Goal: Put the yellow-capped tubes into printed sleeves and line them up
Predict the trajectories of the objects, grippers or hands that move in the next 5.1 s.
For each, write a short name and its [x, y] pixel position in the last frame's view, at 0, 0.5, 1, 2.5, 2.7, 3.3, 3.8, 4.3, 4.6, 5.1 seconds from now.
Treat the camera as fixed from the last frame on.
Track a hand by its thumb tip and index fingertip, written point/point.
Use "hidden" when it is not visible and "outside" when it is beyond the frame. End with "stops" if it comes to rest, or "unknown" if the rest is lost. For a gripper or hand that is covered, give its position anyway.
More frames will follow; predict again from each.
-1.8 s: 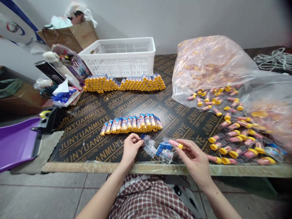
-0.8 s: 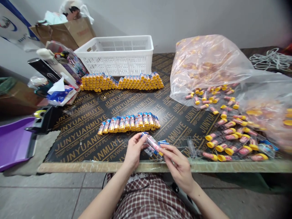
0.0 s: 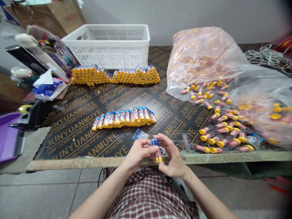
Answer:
yellow-capped tube: [156, 152] [155, 150] [128, 114] [129, 115] [129, 115] [129, 115] [129, 115] [129, 115] hidden hidden
blue printed sleeve: [156, 148] [154, 146] [128, 112] [129, 114] [129, 114] [129, 114] [129, 114] [129, 114] hidden hidden
yellow-capped tube: hidden hidden hidden [160, 139] [159, 139] [153, 149] [158, 154] [155, 151] [124, 114] [124, 117]
blue printed sleeve: hidden hidden [141, 136] [143, 135] [143, 134] [149, 141] [156, 150] [154, 148] [124, 112] [124, 115]
left hand: [159, 148]/[157, 146] [160, 147]/[156, 145] [135, 111]/[128, 108] [141, 130]/[140, 133] [140, 130]/[139, 134] [154, 141]/[150, 135] [161, 147]/[160, 146] [157, 145]/[156, 145] [131, 111]/[124, 108] [139, 131]/[133, 133]
right hand: [161, 161]/[159, 136] [160, 161]/[160, 134] [196, 124]/[203, 120] [166, 148]/[163, 140] [166, 149]/[163, 140] [160, 154]/[158, 138] [163, 163]/[158, 138] [160, 160]/[161, 134] [197, 128]/[202, 122] [187, 133]/[190, 126]

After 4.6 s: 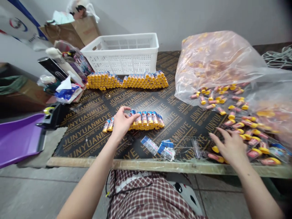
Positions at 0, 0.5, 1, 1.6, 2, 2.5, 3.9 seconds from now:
yellow-capped tube: hidden [206, 143] [203, 142] [193, 144] [183, 146] [165, 148] [158, 149]
blue printed sleeve: [148, 144] [152, 145] [146, 141] [144, 139] [154, 145] [155, 147] [150, 139]
left hand: [141, 116]/[133, 112] [147, 135]/[141, 137] [143, 139]/[138, 140] [142, 140]/[138, 142] [155, 145]/[148, 139] [162, 146]/[157, 144] [157, 140]/[153, 138]
right hand: [210, 135]/[214, 129] [198, 140]/[201, 133] [201, 141]/[198, 134] [191, 145]/[191, 137] [183, 148]/[182, 146] [165, 149]/[163, 148] [169, 160]/[162, 150]

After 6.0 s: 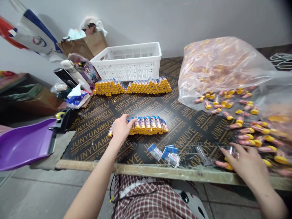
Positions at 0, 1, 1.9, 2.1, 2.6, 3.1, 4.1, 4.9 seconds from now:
yellow-capped tube: [232, 151] [211, 151] [171, 151] [169, 151] [165, 159] [169, 165] [129, 124] [127, 125]
blue printed sleeve: [155, 151] [155, 149] [153, 144] [152, 143] [162, 152] [167, 161] [129, 123] [128, 124]
yellow-capped tube: hidden hidden [218, 153] [218, 153] [218, 153] [218, 153] [216, 149] [191, 152]
left hand: [135, 118]/[130, 117] [152, 146]/[151, 146] [150, 139]/[149, 142] [149, 138]/[148, 143] [166, 154]/[164, 149] [172, 160]/[171, 160] [133, 122]/[130, 124] [157, 148]/[153, 142]
right hand: [223, 148]/[228, 145] [208, 150]/[207, 143] [177, 161]/[173, 152] [176, 162]/[171, 152] [172, 166]/[171, 146] [174, 175]/[170, 149] [212, 148]/[215, 141] [187, 150]/[188, 139]

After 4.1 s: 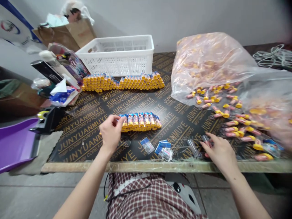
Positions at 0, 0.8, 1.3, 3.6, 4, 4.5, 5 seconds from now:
yellow-capped tube: [208, 142] [185, 147] [166, 148] [115, 123] stops
blue printed sleeve: [147, 145] [152, 144] [149, 141] [115, 122] stops
yellow-capped tube: hidden [224, 146] [224, 146] hidden [199, 143] [188, 139] [171, 143]
blue printed sleeve: hidden hidden hidden [160, 148] [162, 149] [159, 146] [151, 140]
left hand: [126, 119]/[124, 121] [152, 144]/[147, 139] [145, 135]/[145, 140] [120, 119]/[117, 122] [160, 152]/[154, 149] [158, 146]/[153, 146] [150, 136]/[148, 139]
right hand: [204, 141]/[207, 134] [180, 145]/[181, 134] [172, 155]/[167, 145] unknown

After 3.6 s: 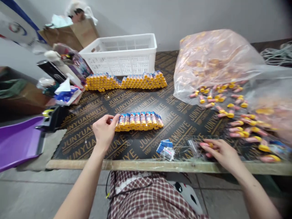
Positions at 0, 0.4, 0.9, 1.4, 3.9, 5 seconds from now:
yellow-capped tube: hidden [202, 142] [190, 138] [173, 142] [106, 124] [112, 124]
blue printed sleeve: [162, 147] [163, 148] [161, 145] [152, 139] [106, 123] [112, 122]
yellow-capped tube: [216, 156] [216, 156] [216, 156] [216, 156] hidden [186, 139]
left hand: [122, 117]/[119, 121] [162, 151]/[156, 148] [160, 145]/[155, 145] [151, 135]/[150, 138] [108, 116]/[108, 121] [156, 142]/[150, 137]

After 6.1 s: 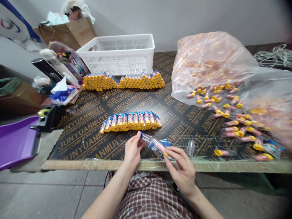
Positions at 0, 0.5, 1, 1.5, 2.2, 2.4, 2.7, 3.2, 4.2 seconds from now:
yellow-capped tube: [160, 148] [157, 149] [162, 160] [163, 160] [102, 125] stops
blue printed sleeve: [147, 138] [151, 144] [161, 156] [162, 156] [102, 124] stops
yellow-capped tube: [223, 153] [223, 153] [223, 153] [223, 153] [223, 153] [223, 153] [223, 153] [225, 153] [164, 146]
blue printed sleeve: hidden hidden hidden hidden [155, 148] [155, 148] [158, 148] [155, 144] [148, 140]
left hand: [141, 132]/[141, 136] [146, 135]/[144, 139] [165, 153]/[161, 151] [166, 155]/[161, 153] [103, 120]/[101, 123] unknown
right hand: [168, 159]/[164, 152] [166, 160]/[160, 151] [166, 168]/[163, 143] [166, 169]/[163, 144] [181, 151]/[188, 131] [198, 146]/[205, 131] [228, 140]/[229, 135] [225, 155]/[217, 150] [171, 157]/[168, 148]

